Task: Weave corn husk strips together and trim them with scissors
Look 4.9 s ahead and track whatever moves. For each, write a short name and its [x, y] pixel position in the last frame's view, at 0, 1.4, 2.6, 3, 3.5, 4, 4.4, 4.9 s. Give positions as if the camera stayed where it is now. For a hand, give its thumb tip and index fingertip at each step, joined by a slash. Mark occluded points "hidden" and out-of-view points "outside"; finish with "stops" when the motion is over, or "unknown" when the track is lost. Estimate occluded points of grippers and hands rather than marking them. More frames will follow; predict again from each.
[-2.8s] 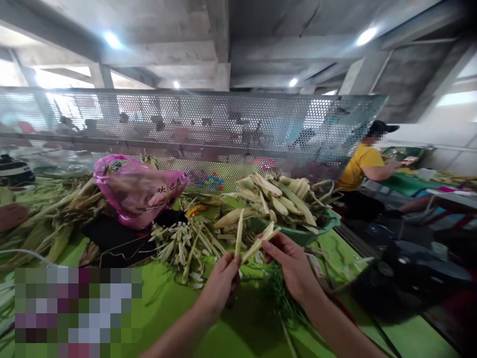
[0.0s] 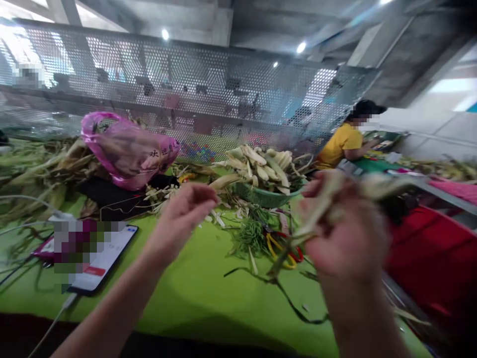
woven corn husk strips: [317, 219] [227, 222] [231, 226] [225, 220] [222, 217] [214, 216] [213, 214] [225, 220]
left hand: [225, 209]/[228, 203] [231, 220]/[227, 222] [235, 227]/[235, 221] [227, 217]/[225, 217] [225, 214]/[221, 214] [217, 210]/[214, 210] [217, 215]/[215, 209] [225, 224]/[229, 222]
right hand: [309, 184]/[288, 179] [259, 199]/[250, 199] [254, 204]/[258, 205] [232, 216]/[232, 217] [232, 215]/[229, 211] [221, 231]/[211, 230] [227, 229]/[215, 223] [234, 211]/[233, 214]

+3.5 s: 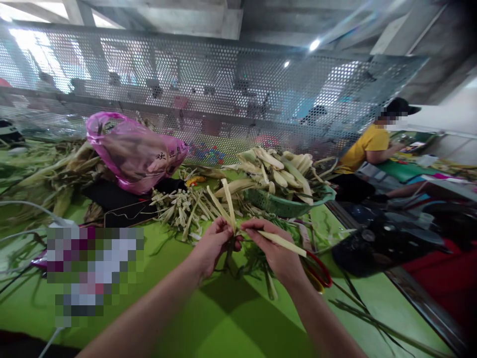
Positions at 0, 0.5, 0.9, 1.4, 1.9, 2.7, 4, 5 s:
woven corn husk strips: [236, 232] [226, 229] [224, 227] [238, 234] [245, 235] [245, 236] [236, 231] [231, 231]
left hand: [238, 228]/[233, 227] [229, 222]/[225, 222] [228, 227]/[226, 221] [239, 239]/[242, 236] [251, 240]/[252, 245] [249, 241]/[249, 250] [238, 230]/[237, 238] [235, 224]/[236, 226]
right hand: [248, 230]/[243, 226] [234, 249]/[222, 247] [241, 246]/[227, 240] [249, 225]/[247, 228] [246, 227]/[253, 239] [251, 227]/[250, 220] [240, 236]/[238, 235] [238, 243]/[228, 237]

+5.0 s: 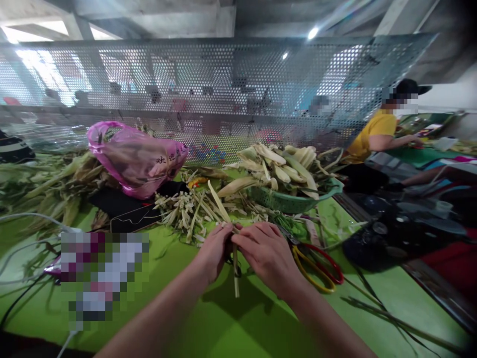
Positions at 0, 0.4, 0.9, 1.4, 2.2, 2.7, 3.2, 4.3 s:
woven corn husk strips: [233, 231] [241, 228] [244, 231] [234, 229] [239, 230] [242, 232] [239, 235] [241, 236]
left hand: [236, 224]/[238, 225] [242, 227]/[244, 234] [249, 233]/[251, 236] [235, 227]/[230, 236] [242, 231]/[240, 237] [244, 237]/[247, 242] [241, 237]/[240, 245] [243, 242]/[234, 246]
right hand: [241, 243]/[230, 238] [249, 231]/[245, 230] [249, 231]/[250, 229] [254, 237]/[247, 231] [259, 225]/[249, 226] [266, 217]/[258, 215] [253, 236]/[244, 236] [251, 236]/[248, 236]

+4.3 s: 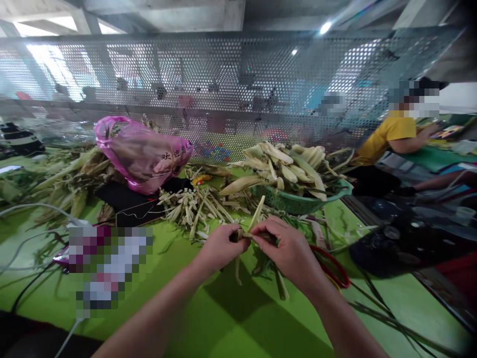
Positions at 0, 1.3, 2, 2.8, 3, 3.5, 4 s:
woven corn husk strips: [245, 235] [242, 234] [239, 230] [233, 227] [234, 226] [225, 219] [233, 223]
left hand: [247, 241]/[238, 244] [246, 243]/[243, 244] [249, 236]/[244, 236] unknown
right hand: [256, 235]/[253, 235] [255, 232]/[247, 230] [251, 236]/[244, 226] [235, 239]/[233, 236] [240, 236]/[237, 235] [237, 246]/[237, 251] [256, 223]/[248, 232]

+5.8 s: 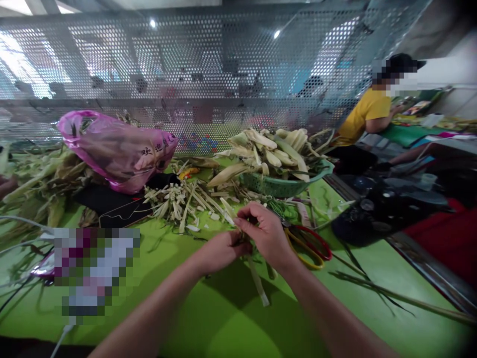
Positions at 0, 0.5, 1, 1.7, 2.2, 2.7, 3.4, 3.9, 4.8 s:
woven corn husk strips: [242, 235] [223, 212] [223, 213] [218, 213] [225, 216] [236, 223] [244, 228] [237, 219] [239, 221]
left hand: [254, 247]/[255, 249] [219, 203]/[230, 203] [220, 204]/[229, 209] [214, 199]/[221, 208] [224, 206]/[225, 219] [238, 223]/[236, 230] [246, 230]/[246, 231] [233, 214]/[233, 217] [235, 216]/[232, 220]
right hand: [236, 218]/[238, 220] [225, 226]/[232, 227] [235, 225]/[235, 230] [237, 220]/[236, 215] [237, 217]/[237, 218] [239, 215]/[235, 214] [245, 210]/[245, 207] [235, 221]/[236, 215] [237, 221]/[238, 218]

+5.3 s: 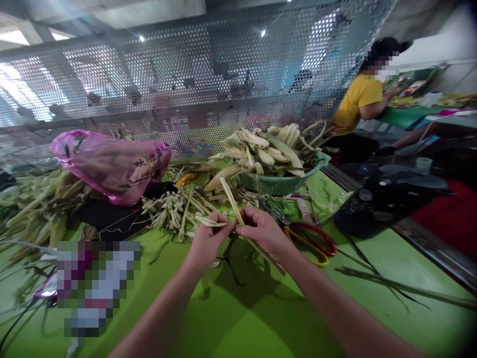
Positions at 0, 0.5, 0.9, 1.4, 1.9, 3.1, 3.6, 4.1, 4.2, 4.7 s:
woven corn husk strips: [238, 226] [240, 227] [234, 227] [230, 223] [231, 223] [222, 214] [225, 220] [232, 225] [234, 227] [223, 219]
left hand: [235, 224]/[231, 228] [236, 225]/[231, 230] [214, 214]/[217, 205] [232, 230]/[230, 235] [232, 229]/[232, 234] [222, 212]/[225, 215] [226, 218]/[225, 224] [235, 224]/[237, 230] [238, 227]/[240, 232] [224, 216]/[228, 221]
right hand: [238, 230]/[236, 226] [243, 228]/[242, 224] [235, 230]/[238, 228] [237, 224]/[236, 224] [239, 218]/[239, 221] [233, 222]/[236, 227] [238, 217]/[240, 223] [236, 212]/[237, 216] [237, 211]/[238, 215] [226, 233]/[229, 227]

